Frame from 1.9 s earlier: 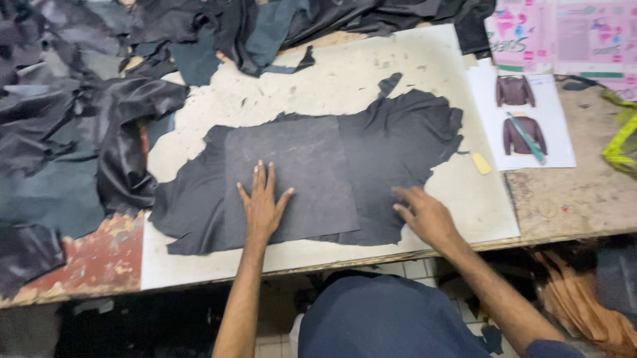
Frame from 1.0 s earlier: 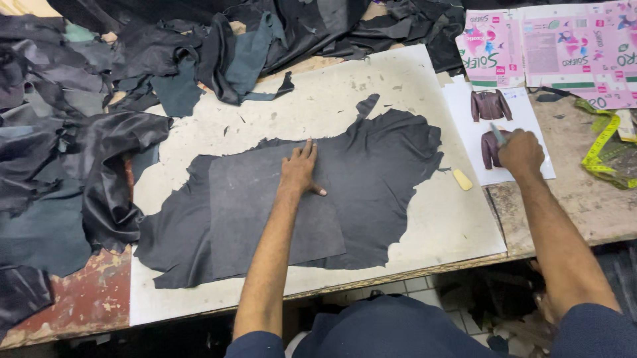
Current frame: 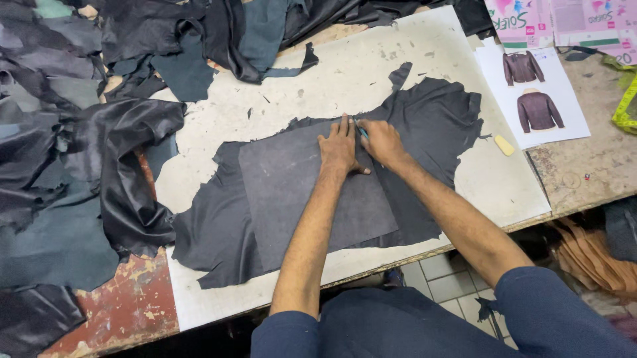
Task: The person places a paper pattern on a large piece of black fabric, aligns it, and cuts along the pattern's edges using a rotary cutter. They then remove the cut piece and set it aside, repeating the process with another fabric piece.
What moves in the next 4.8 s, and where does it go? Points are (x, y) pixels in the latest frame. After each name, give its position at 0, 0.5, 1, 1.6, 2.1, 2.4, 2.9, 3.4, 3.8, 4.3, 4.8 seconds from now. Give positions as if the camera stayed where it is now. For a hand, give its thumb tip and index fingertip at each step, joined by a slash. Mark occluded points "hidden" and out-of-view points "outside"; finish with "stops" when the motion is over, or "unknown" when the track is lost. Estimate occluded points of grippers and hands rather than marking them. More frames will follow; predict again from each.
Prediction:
teal utility knife: (362, 131) (423, 278) (366, 255) (389, 238) (428, 246) (404, 249) (285, 270) (298, 267) (399, 242) (359, 163) (231, 138)
left hand: (367, 175)/(350, 119) (369, 177)/(350, 120) (325, 236)/(315, 226) (348, 236)/(328, 219) (344, 236)/(327, 220) (270, 254)/(271, 242) (272, 249)/(261, 243) (276, 249)/(261, 241) (281, 250)/(267, 241) (292, 206)/(274, 196) (304, 164)/(251, 147)
right hand: (361, 134)/(357, 119) (422, 285)/(415, 259) (376, 244)/(354, 241) (390, 232)/(370, 233) (439, 228)/(421, 227) (401, 241)/(387, 237) (293, 254)/(276, 255) (308, 251)/(291, 252) (397, 227)/(379, 233) (361, 161)/(350, 152) (247, 140)/(238, 134)

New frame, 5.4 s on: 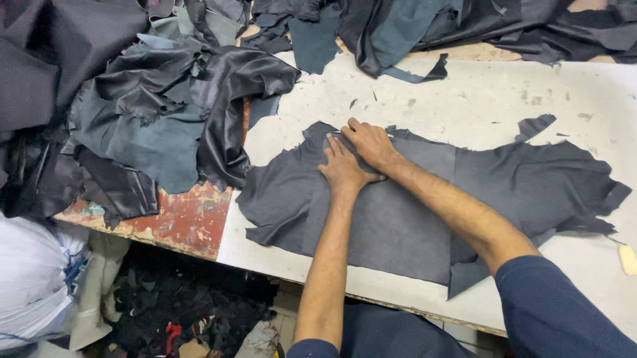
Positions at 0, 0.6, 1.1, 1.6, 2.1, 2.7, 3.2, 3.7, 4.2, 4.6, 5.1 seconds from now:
teal utility knife: (340, 133) (427, 143) (435, 140) (445, 136) (427, 147) (469, 150) (329, 173) (319, 142) (310, 219) (299, 291) (417, 306)
grey rectangular pattern piece: (383, 209) (383, 209) (383, 209) (383, 209) (383, 209) (383, 209) (383, 209) (383, 209) (383, 209) (383, 209) (369, 218)
black leather offcut with ragged edge: hidden hidden hidden hidden hidden hidden hidden hidden (282, 205) (277, 175) (274, 156)
left hand: (384, 181)/(335, 137) (391, 182)/(337, 136) (389, 184)/(333, 137) (385, 179)/(402, 155) (403, 172)/(417, 151) (406, 166)/(430, 152) (305, 128)/(302, 123) (297, 123)/(295, 120) (297, 117)/(298, 115) (279, 79)/(280, 76) (340, 151)/(336, 131)
right hand: (347, 139)/(341, 128) (450, 157)/(434, 141) (476, 145)/(467, 138) (439, 144)/(437, 132) (433, 154)/(421, 142) (487, 163)/(473, 150) (313, 177)/(320, 168) (299, 146)/(304, 135) (290, 226)/(296, 214) (284, 294)/(291, 281) (401, 319)/(414, 311)

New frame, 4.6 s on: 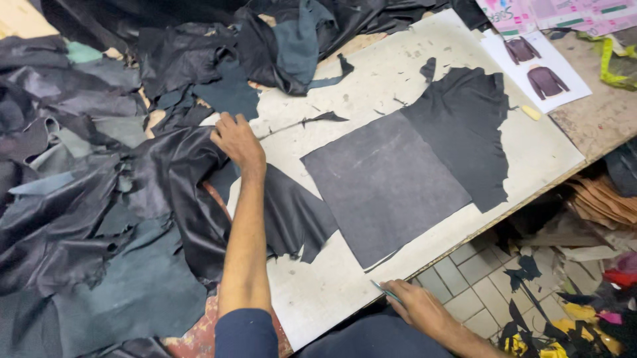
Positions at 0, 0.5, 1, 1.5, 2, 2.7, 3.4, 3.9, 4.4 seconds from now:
teal utility knife: (388, 292) (466, 226) (534, 151) stops
grey rectangular pattern piece: (386, 187) (385, 191) (411, 180) (435, 218) (418, 148) (398, 202) (378, 187) (387, 189) (388, 188)
black leather offcut with ragged edge: (291, 214) (269, 205) stops
left hand: (247, 123)/(248, 120) (331, 155)/(317, 142) (364, 153)/(362, 148) (502, 261)/(503, 252) (484, 173)/(493, 165) (358, 163)/(358, 156) (325, 151)/(318, 143) (335, 161)/(319, 151) (342, 152)/(332, 147)
right hand: (389, 299)/(384, 284) (476, 236)/(476, 225) (514, 162)/(510, 148) (450, 212)/(442, 211) (428, 137)/(415, 141) (440, 182)/(449, 169) (427, 186)/(424, 160) (503, 171)/(497, 163) (474, 227)/(471, 212)

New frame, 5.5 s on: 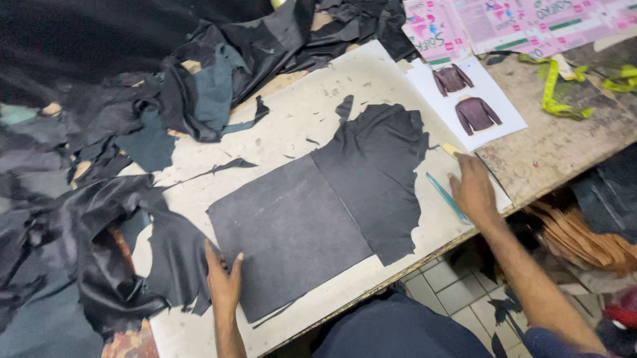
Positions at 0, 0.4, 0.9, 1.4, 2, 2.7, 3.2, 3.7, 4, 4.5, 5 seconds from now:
grey rectangular pattern piece: (289, 235) (288, 225) (305, 217) (300, 224) (234, 167) outside outside stops
large black leather hide: (376, 174) (376, 174) (376, 174) (376, 174) (376, 174) (376, 174) (377, 164) (393, 178) (452, 84) (307, 154) (286, 182)
left hand: (242, 255)/(206, 240) (241, 257)/(227, 253) (299, 203)/(282, 189) (299, 203)/(294, 204) (269, 143)/(263, 136) (498, 235)/(512, 213) (367, 146)/(351, 123) (396, 112)/(392, 118) (443, 20)/(443, 25) (267, 170)/(257, 169) (260, 213)/(257, 214)
right hand: (450, 175)/(456, 153) (449, 158)/(450, 141) (456, 162)/(458, 144) (459, 161)/(461, 143) (455, 166)/(462, 140) outside (599, 196)/(614, 188) (504, 216)/(500, 199) (473, 156)/(440, 141) (375, 152)/(377, 137) (330, 157)/(338, 142)

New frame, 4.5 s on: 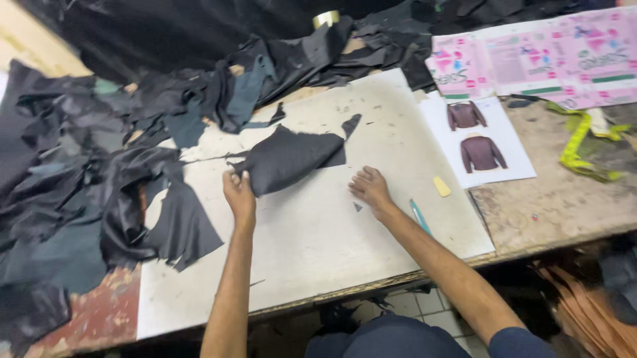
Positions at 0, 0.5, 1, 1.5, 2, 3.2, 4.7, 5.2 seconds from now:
large black leather hide: (291, 159) (272, 181) (254, 201) (258, 180) (306, 220) (315, 225) stops
silver marking pen: hidden hidden hidden hidden hidden hidden (392, 274) (499, 257)
left hand: (246, 164)/(238, 162) (237, 202)/(237, 203) (194, 214)/(187, 219) (176, 181)/(186, 190) (270, 239)/(254, 223) (294, 236)/(274, 216) (357, 199)/(347, 187) (338, 261)/(335, 225)
right hand: (348, 169)/(360, 156) (311, 166)/(323, 154) (306, 211)/(310, 214) (308, 158)/(304, 151) (376, 227)/(376, 203) (414, 225)/(419, 203) (398, 292)/(403, 287) (453, 250)/(451, 248)

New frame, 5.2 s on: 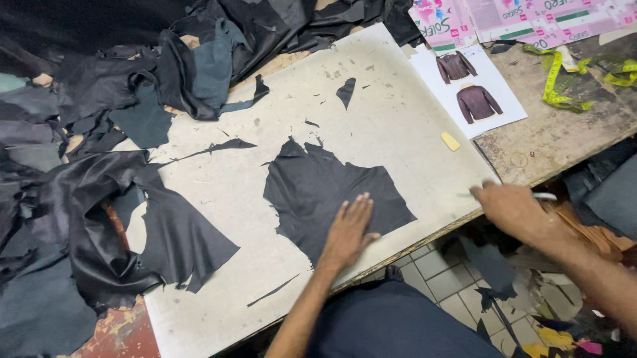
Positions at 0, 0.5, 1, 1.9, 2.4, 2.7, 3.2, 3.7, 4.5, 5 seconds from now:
teal utility knife: hidden hidden hidden (301, 220) (336, 290) (397, 192) (539, 75) (558, 120) (516, 126) (516, 126)
large black leather hide: (328, 199) (328, 199) (328, 199) (328, 199) (305, 182) (292, 180) (285, 180) (282, 185) (279, 188) (282, 191)
small rectangular black leather piece: hidden hidden hidden hidden (355, 217) (351, 219) (482, 91) (514, 87) stops
silver marking pen: (532, 196) (332, 190) (338, 189) hidden hidden hidden hidden hidden hidden hidden
left hand: (378, 234)/(366, 199) (308, 228)/(290, 186) (308, 229)/(291, 185) (276, 195)/(268, 198) (266, 190)/(261, 194) (256, 186)/(251, 190) (254, 181)/(245, 182) (258, 183)/(242, 182) (270, 218)/(249, 208) (264, 224)/(255, 232)
right hand: (486, 199)/(481, 196) (315, 205)/(305, 202) (316, 210)/(308, 204) (299, 220)/(301, 212) (336, 297)/(336, 284) (390, 203)/(404, 195) (516, 80)/(523, 79) (541, 129)/(584, 104) (470, 137)/(466, 125) (400, 179)/(388, 162)

